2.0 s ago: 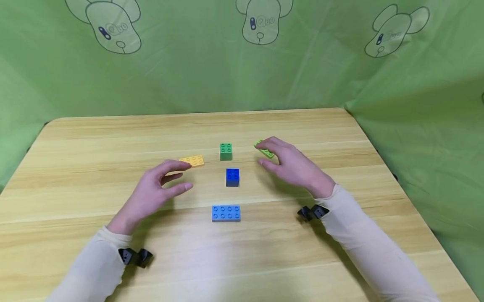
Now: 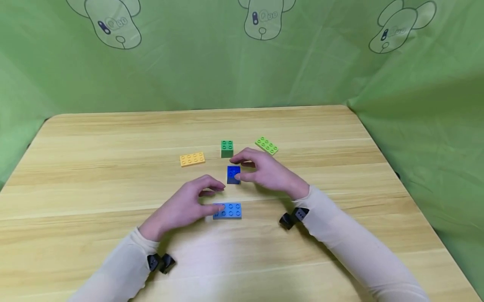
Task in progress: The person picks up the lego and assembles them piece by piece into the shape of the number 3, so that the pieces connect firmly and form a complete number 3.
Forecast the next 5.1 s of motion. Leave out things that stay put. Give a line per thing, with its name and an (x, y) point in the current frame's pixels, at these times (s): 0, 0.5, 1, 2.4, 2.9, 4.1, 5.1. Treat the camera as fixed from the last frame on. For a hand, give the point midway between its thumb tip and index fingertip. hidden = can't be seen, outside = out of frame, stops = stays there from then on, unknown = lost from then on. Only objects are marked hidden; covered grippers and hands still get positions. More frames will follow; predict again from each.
dark blue square lego brick: (234, 174) (234, 174) (234, 174) (236, 180) (237, 188) (236, 203) (235, 204)
left hand: (237, 198) (238, 206) stops
right hand: (245, 168) (244, 170) (243, 171) (246, 178) (245, 189) (245, 203) (243, 205)

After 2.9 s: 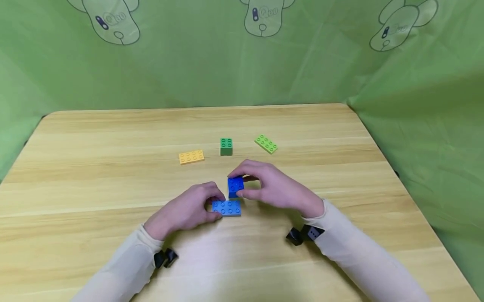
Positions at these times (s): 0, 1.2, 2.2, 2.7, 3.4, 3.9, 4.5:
dark blue square lego brick: (236, 186) (235, 200) stops
right hand: (245, 187) (244, 201) stops

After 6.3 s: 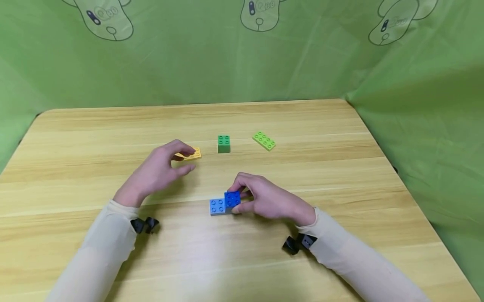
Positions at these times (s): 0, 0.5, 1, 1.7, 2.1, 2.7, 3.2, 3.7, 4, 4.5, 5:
yellow flat lego plate: (190, 154) (190, 154) (190, 154) (188, 154) (188, 154) (188, 153) (191, 156) (193, 157) (195, 159) (200, 161) (204, 163)
left hand: (207, 160) (202, 152) (200, 149) (200, 153) (199, 155) (198, 155) (201, 157) (203, 160) (204, 162) (210, 164) (213, 167)

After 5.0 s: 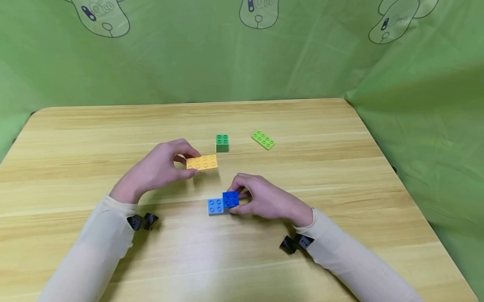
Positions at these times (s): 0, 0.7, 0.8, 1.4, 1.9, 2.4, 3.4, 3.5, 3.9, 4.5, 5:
yellow flat lego plate: (202, 163) (211, 170) (212, 171) (214, 181) (220, 189) (221, 192) (223, 198) stops
left hand: (211, 167) (221, 173) (221, 175) (224, 185) (229, 193) (231, 196) (232, 202) stops

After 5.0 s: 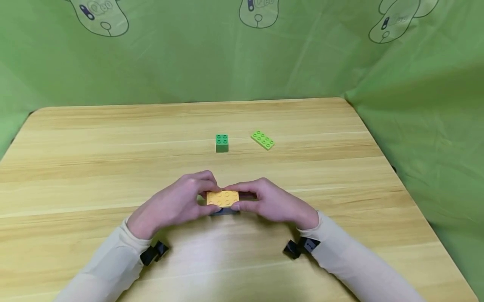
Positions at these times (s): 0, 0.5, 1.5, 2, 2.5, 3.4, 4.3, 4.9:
left hand: (234, 202) (234, 203) (215, 150) (218, 141) (226, 134) (235, 139) (231, 144) (231, 145)

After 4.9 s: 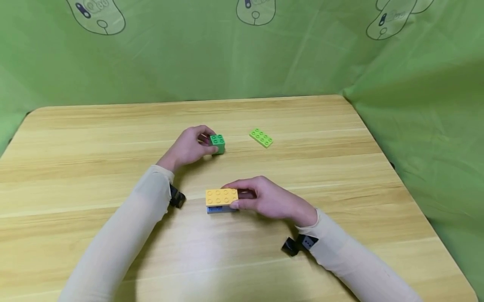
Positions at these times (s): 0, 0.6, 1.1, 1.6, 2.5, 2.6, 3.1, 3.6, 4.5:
dark green square lego brick: (218, 143) (216, 144) (215, 148) (216, 151) (220, 161) (223, 163) (226, 171) (227, 178) (231, 188)
left hand: (229, 143) (228, 144) (227, 148) (228, 152) (233, 163) (235, 165) (238, 173) (240, 180) (243, 192)

